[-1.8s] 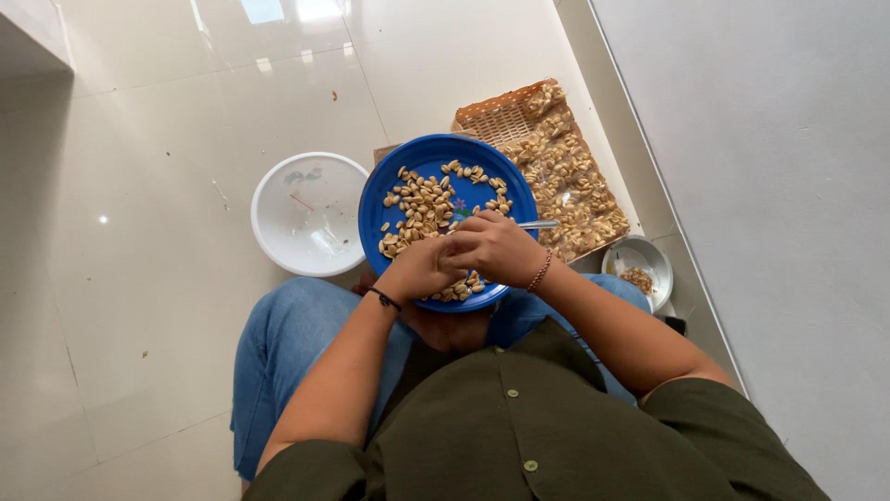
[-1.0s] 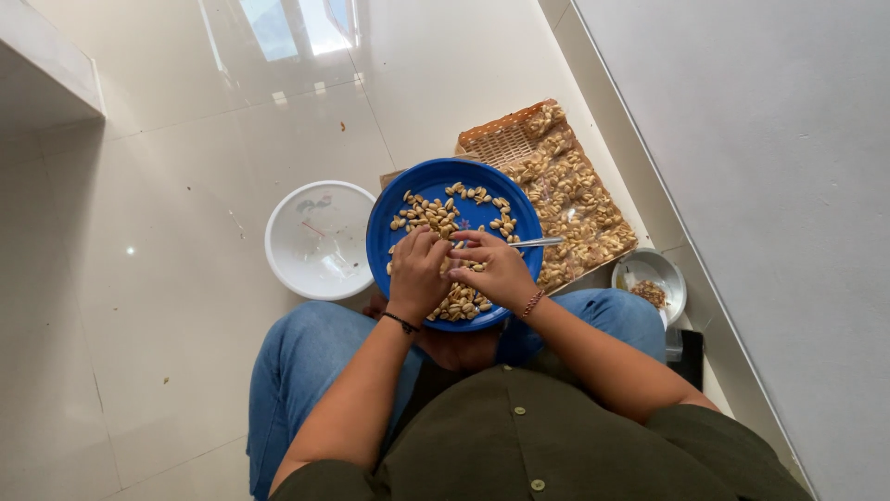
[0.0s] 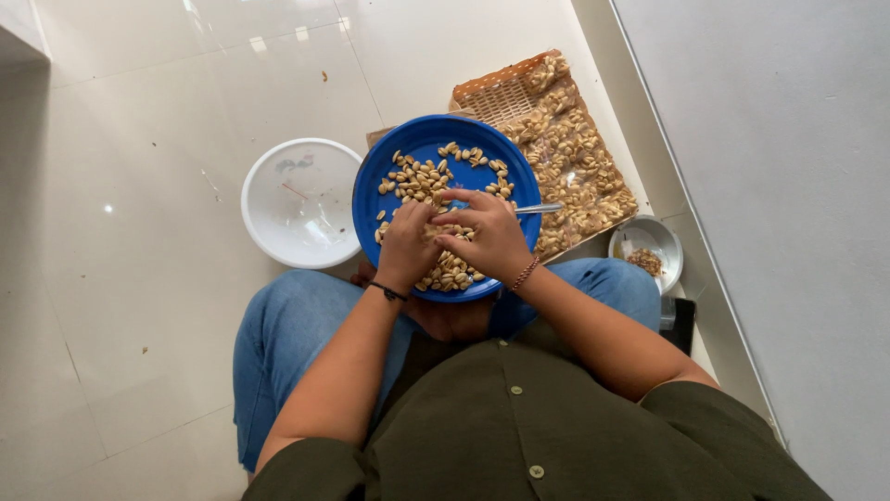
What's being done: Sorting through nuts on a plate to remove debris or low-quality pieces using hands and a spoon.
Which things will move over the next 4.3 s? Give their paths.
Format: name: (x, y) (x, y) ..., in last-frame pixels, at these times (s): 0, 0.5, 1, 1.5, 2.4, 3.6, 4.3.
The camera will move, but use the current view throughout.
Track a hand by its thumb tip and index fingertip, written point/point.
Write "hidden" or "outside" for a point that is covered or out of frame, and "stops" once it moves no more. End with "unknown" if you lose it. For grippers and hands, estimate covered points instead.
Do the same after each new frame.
metal spoon: (520, 210) (520, 210) (518, 218) (530, 220) (497, 202) (471, 203) (473, 204)
small clear plastic bag: (434, 223) (426, 224) (418, 226) (413, 227) (410, 219) (422, 221) (426, 219)
left hand: (446, 229)/(434, 225) (442, 225)/(420, 222) (435, 221)/(414, 222) (434, 222)/(413, 222) (421, 217)/(405, 214) (427, 224)/(419, 219) (421, 225)/(422, 213)
right hand: (437, 239)/(432, 224) (549, 234)/(559, 204) (544, 224)/(554, 211) (551, 220)/(544, 216) (538, 182)/(523, 187) (491, 190)/(479, 197) (497, 194)/(486, 197)

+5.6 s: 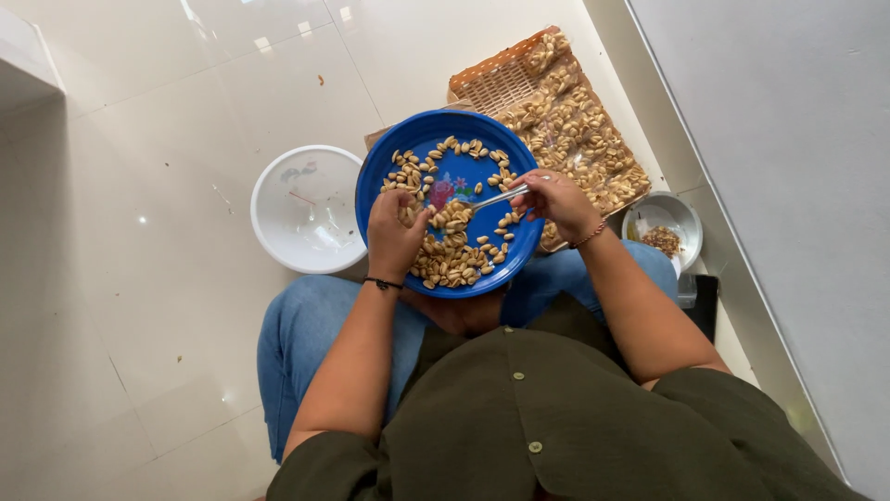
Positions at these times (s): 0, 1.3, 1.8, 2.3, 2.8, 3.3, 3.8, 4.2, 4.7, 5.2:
metal spoon: (487, 202) (521, 187) (514, 214) (540, 211) (540, 211) (540, 211) (540, 211) (540, 211) (540, 211) (500, 218)
small clear plastic bag: (412, 213) (420, 210) (432, 216) (465, 221) (465, 221) (471, 212) (471, 218) (466, 222) (462, 223) (391, 215)
left hand: (428, 210)/(411, 203) (440, 210)/(431, 197) (456, 221)/(446, 197) (482, 234)/(467, 209) (475, 231)/(469, 217) (471, 220)/(462, 202) (478, 226)/(466, 201) (474, 231)/(465, 206) (470, 228)/(463, 215) (408, 212)/(395, 197)
right hand: (527, 175)/(513, 181) (557, 169)/(543, 172) (549, 200)/(551, 186) (476, 242)/(471, 211) (476, 224)/(475, 211) (483, 215)/(480, 197) (485, 213)/(483, 205) (481, 220)/(477, 207) (478, 224)/(473, 201) (503, 210)/(507, 206)

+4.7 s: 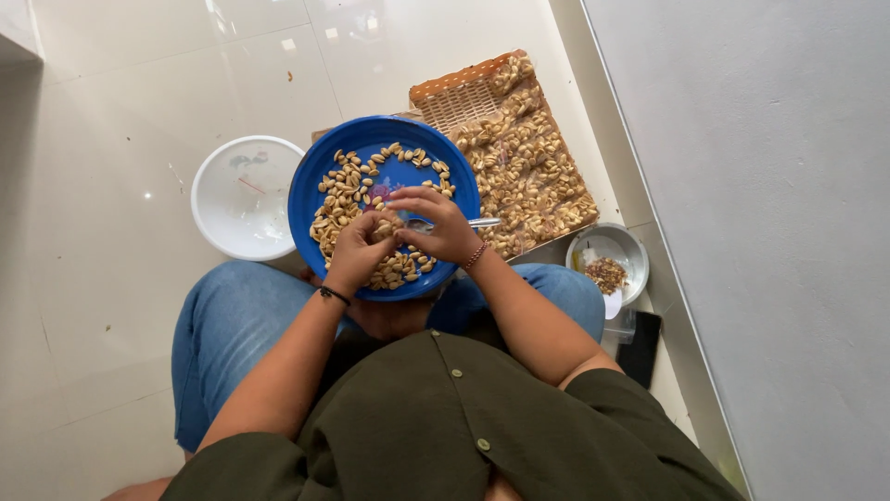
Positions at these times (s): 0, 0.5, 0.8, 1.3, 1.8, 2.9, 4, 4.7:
metal spoon: (464, 223) (432, 228) (435, 221) (393, 244) (394, 191) (419, 245) (434, 246) (434, 246)
small clear plastic bag: (384, 227) (323, 212) (324, 202) (349, 205) (373, 206) (375, 217) (390, 221) (386, 230)
left hand: (397, 234)/(392, 220) (333, 211)/(320, 194) (322, 208)/(303, 188) (326, 207)/(311, 181) (338, 213)/(332, 189) (347, 216)/(349, 207) (359, 216)/(365, 217) (366, 232)/(371, 220)
right hand: (395, 229)/(389, 206) (437, 221)/(442, 218) (448, 222)/(451, 220) (404, 240)/(399, 242) (399, 196)/(402, 194) (423, 246)/(424, 245) (362, 223)/(359, 203) (360, 220)/(367, 216)

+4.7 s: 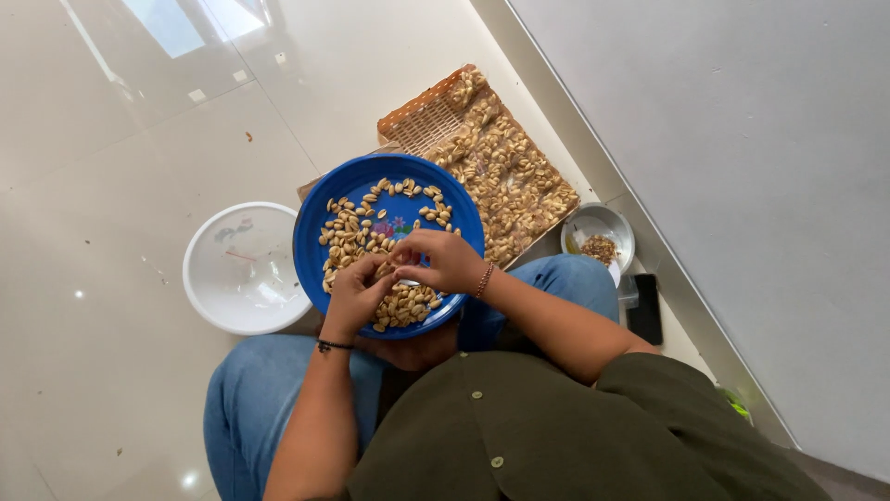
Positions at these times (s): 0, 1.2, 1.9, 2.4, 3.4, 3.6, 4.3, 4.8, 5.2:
small clear plastic bag: (391, 264) (461, 102) (453, 99) stops
small clear plastic bag: hidden hidden hidden hidden hidden hidden (260, 245) (238, 265) (394, 259)
left hand: (394, 276)/(395, 263) (351, 240)/(344, 214) (606, 295)/(626, 281) (659, 351)/(671, 350) (241, 321)/(215, 296) (267, 262)/(248, 239) (270, 266)/(269, 259) (237, 268)/(237, 265) (388, 272)/(378, 253)
right hand: (396, 267)/(401, 262) (460, 70)/(473, 73) (455, 152)/(472, 162) (474, 180)/(484, 186) (512, 180)/(508, 180) (508, 179)/(504, 179) (497, 184)/(494, 188) (497, 193)/(494, 194) (412, 260)/(402, 256)

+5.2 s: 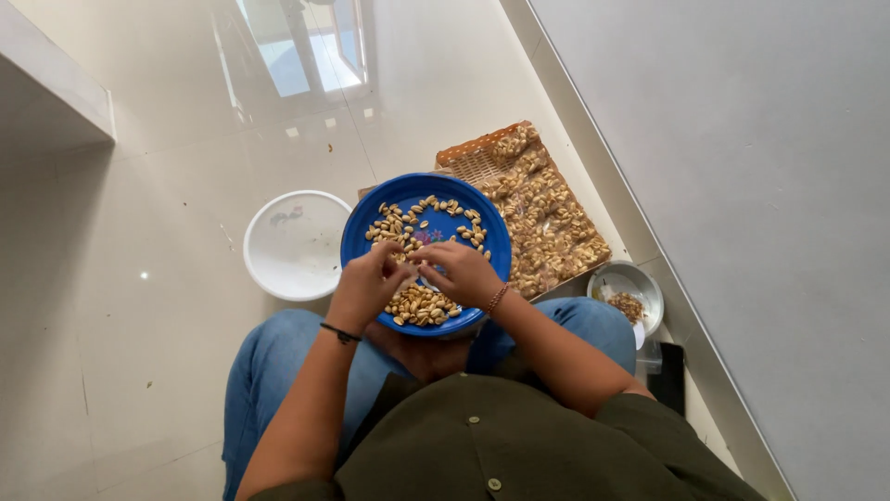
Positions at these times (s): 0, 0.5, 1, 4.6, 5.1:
small clear plastic bag: (409, 260) (419, 240) (413, 239) (423, 247) (425, 257)
left hand: (401, 273)/(396, 252) (417, 244)/(411, 249) (407, 240)/(413, 242) (289, 440)/(258, 434) (428, 264)/(423, 241)
right hand: (426, 263)/(417, 258) (421, 240)/(422, 242) (417, 237)/(414, 240) (432, 264)/(432, 258) (423, 266)/(423, 265)

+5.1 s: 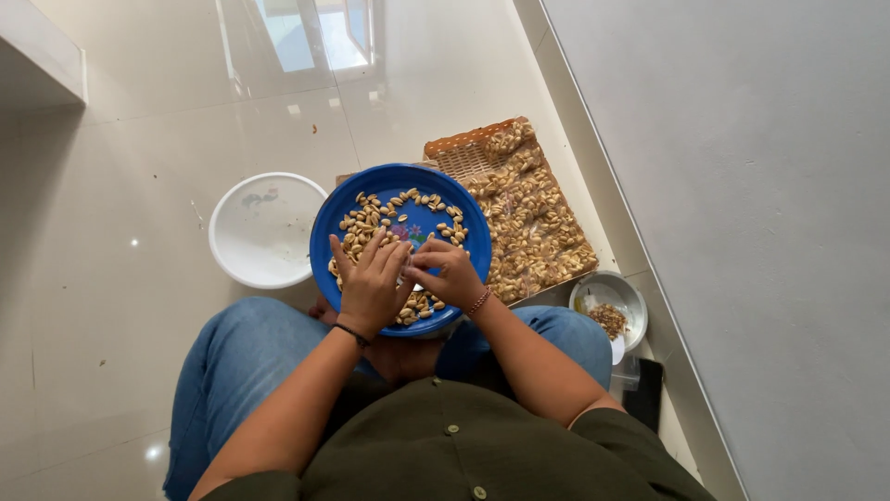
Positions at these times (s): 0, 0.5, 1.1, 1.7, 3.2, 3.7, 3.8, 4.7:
metal spoon: (448, 288) (448, 288) (448, 288) (433, 273) (448, 233) (416, 214) (410, 214) (372, 230)
small clear plastic bag: (410, 259) (405, 262) (397, 255) (351, 230) (363, 235) (376, 241) stops
left hand: (413, 266)/(409, 242) (404, 265)/(407, 243) (403, 257)/(392, 232) (373, 234)/(346, 210) (384, 240)/(356, 211) (392, 249)/(375, 220) (393, 251)/(377, 220) (398, 252)/(382, 223)
right hand: (407, 268)/(408, 267) (407, 266)/(406, 262) (415, 253)/(409, 247) (458, 280)/(465, 279) (490, 216)/(478, 226) (453, 198)/(448, 213) (444, 197)/(441, 214) (408, 225)/(411, 238)

